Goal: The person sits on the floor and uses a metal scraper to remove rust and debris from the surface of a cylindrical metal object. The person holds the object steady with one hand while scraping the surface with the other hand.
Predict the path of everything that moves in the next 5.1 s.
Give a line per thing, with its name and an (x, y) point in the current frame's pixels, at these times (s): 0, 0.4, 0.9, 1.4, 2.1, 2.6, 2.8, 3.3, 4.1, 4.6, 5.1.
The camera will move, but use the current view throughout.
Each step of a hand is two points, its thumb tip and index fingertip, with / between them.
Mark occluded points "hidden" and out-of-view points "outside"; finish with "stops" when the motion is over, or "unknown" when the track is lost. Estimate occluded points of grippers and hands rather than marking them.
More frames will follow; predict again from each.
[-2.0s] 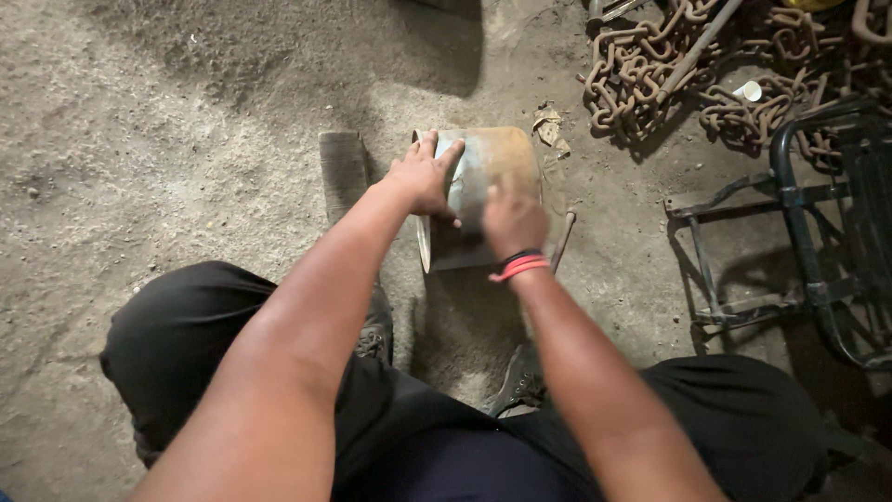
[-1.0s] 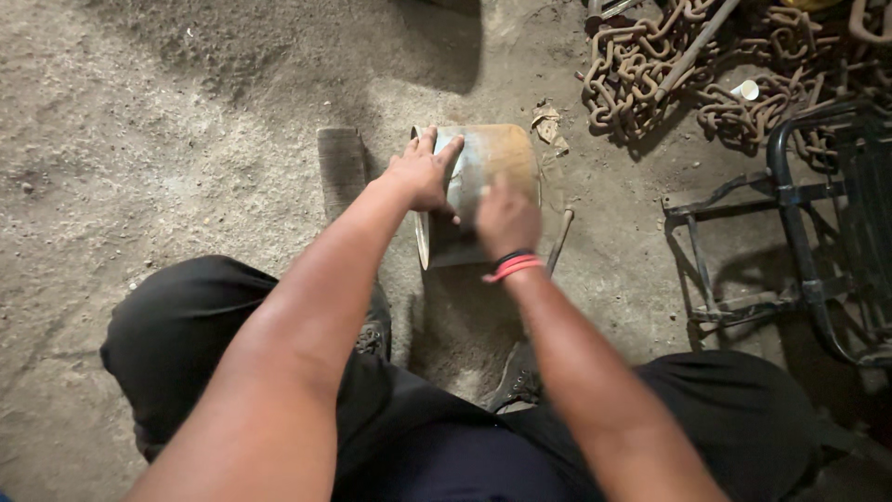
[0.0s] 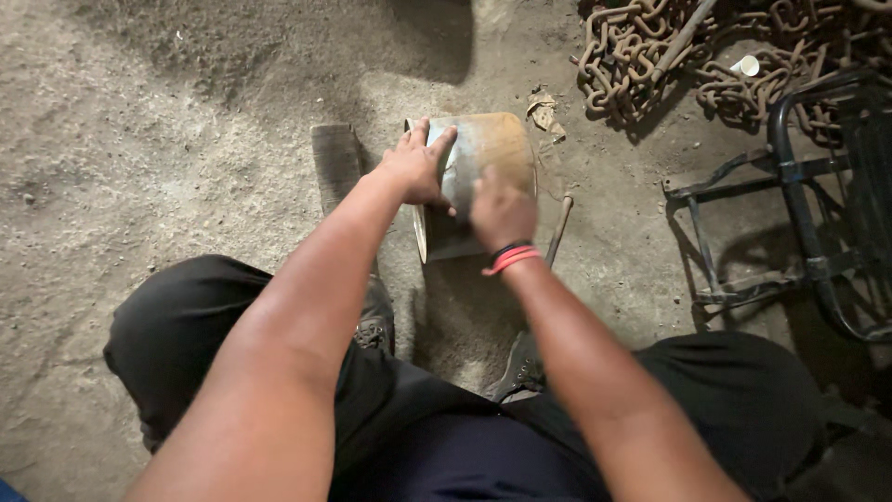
small metal scraper: hidden (531, 154) (544, 152) (538, 154) (459, 183) (465, 184) (536, 156) (539, 156) (472, 179) (461, 187) (458, 185)
right hand: (480, 182)/(486, 173) (515, 166)/(524, 163) (532, 162)/(540, 161) (530, 155)/(539, 156) (463, 185)/(469, 178) (469, 187)/(477, 183) (533, 158)/(539, 154) (528, 159)/(535, 155) (472, 186)/(478, 179) (466, 190)/(471, 186) (463, 189)/(469, 186)

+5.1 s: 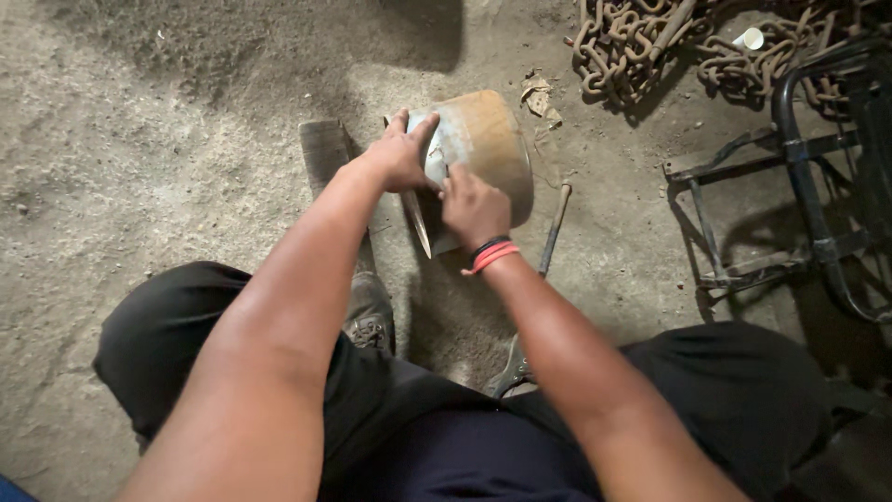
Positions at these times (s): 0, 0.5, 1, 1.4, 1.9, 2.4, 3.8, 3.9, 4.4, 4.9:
small metal scraper: (447, 173) (459, 167) (456, 167) hidden hidden hidden hidden (452, 174) (455, 175) (480, 165)
right hand: (453, 176)/(459, 174) (458, 177)/(466, 173) (455, 176)/(462, 171) (484, 160)/(490, 161) (478, 169)/(485, 168) (469, 169)/(476, 168) (486, 157)/(493, 144) (456, 176)/(462, 171) (454, 181)/(459, 175) (461, 179)/(468, 180)

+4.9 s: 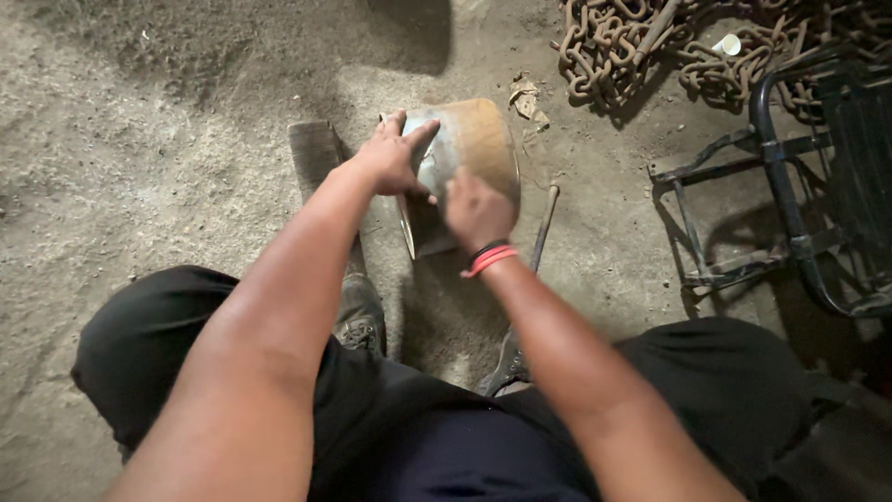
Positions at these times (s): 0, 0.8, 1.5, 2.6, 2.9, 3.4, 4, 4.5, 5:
small metal scraper: (473, 167) (512, 151) hidden (492, 155) (454, 174) (463, 120) (442, 183) (456, 149) (470, 115)
left hand: (429, 205)/(436, 119) (431, 207)/(434, 120) (434, 205)/(433, 119) (438, 195)/(443, 124) (421, 121)/(414, 108) (436, 141)/(434, 125) (420, 132)/(419, 129) (434, 130)/(429, 119) (431, 149)/(427, 135)
right hand: (455, 181)/(461, 182) (505, 159)/(512, 159) (481, 165)/(488, 166) (488, 162)/(496, 156) (450, 182)/(460, 179) (460, 125)/(467, 123) (438, 187)/(447, 188) (450, 147)/(456, 139) (468, 119)/(476, 120)

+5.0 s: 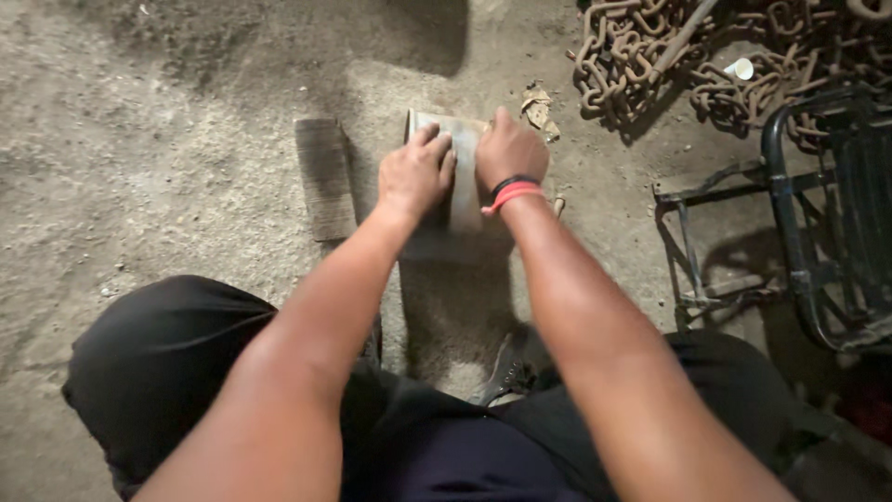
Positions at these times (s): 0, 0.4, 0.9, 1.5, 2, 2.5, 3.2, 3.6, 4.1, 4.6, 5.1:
small metal scraper: (493, 123) (461, 199) (481, 112) (498, 128) (479, 202) hidden hidden hidden (476, 205) (494, 165) (512, 127)
left hand: (454, 154)/(449, 140) (448, 130)/(447, 123) (451, 141)/(448, 126) (450, 148)/(447, 133) (452, 138)/(446, 131) (453, 142)/(444, 133) (455, 141)/(444, 131) (457, 142)/(446, 135) (455, 149)/(447, 131) (456, 144)/(449, 125) (463, 145)/(458, 126)
right hand: (491, 126)/(498, 127) (458, 198)/(465, 199) (477, 118)/(486, 110) (493, 127)/(501, 127) (474, 204)/(483, 210) (485, 160)/(493, 157) (469, 140)/(478, 134) (482, 157)/(488, 152) (469, 203)/(478, 206) (474, 188)/(482, 186) (506, 128)/(516, 132)

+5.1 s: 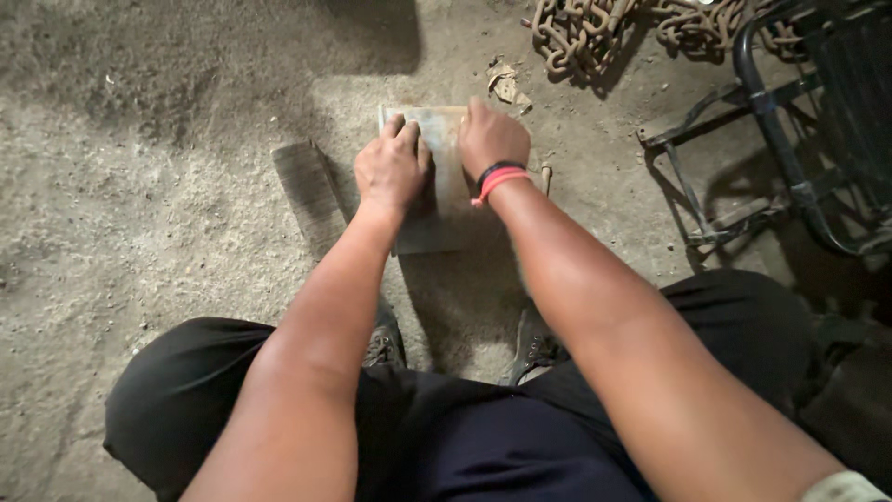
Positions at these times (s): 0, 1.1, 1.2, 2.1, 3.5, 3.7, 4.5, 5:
left hand: (423, 141)/(415, 123) (421, 142)/(414, 126) (422, 143)/(412, 127) (404, 138)/(404, 127) (381, 116)/(391, 124) (397, 120)/(392, 118) (383, 148)/(400, 146) (388, 160)/(407, 157)
right hand: (463, 113)/(473, 115) (482, 167)/(490, 168) (497, 138)/(504, 138) (461, 133)/(467, 128) (411, 135)/(417, 135) (467, 109)/(476, 106) (420, 166)/(425, 175) (414, 174)/(413, 174)

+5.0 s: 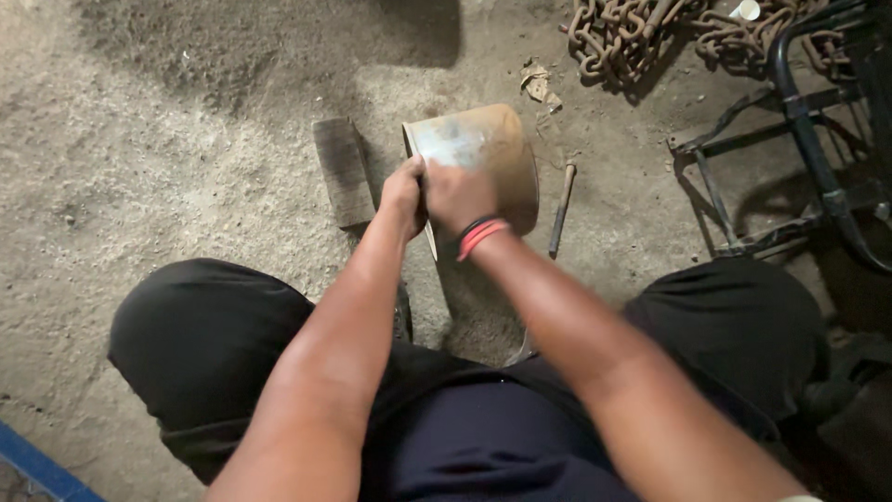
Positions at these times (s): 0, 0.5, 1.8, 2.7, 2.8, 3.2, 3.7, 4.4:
right hand: (442, 169)/(441, 170) (449, 167)/(450, 169) (515, 121)/(522, 124) (431, 177)/(434, 182) (473, 147)/(477, 149) (436, 178)/(438, 183) (447, 170)/(449, 172) (457, 163)/(459, 166)

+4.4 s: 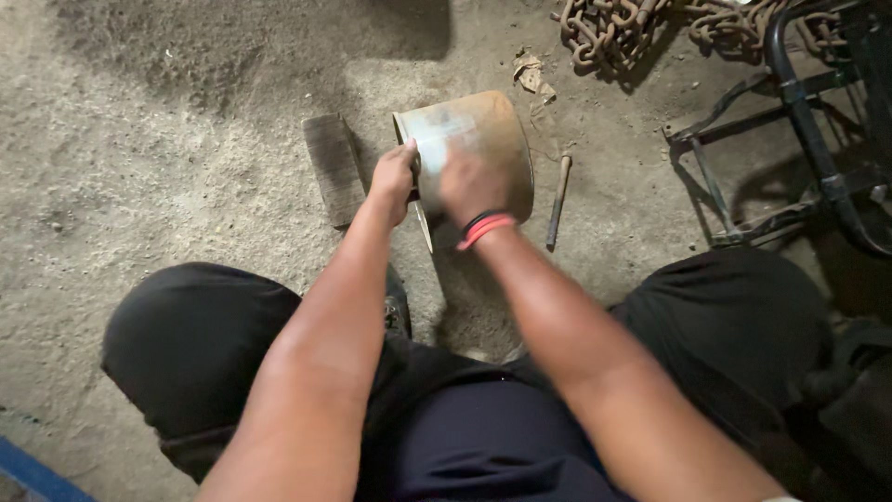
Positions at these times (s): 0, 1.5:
right hand: (447, 158)/(450, 160) (433, 169)/(435, 172)

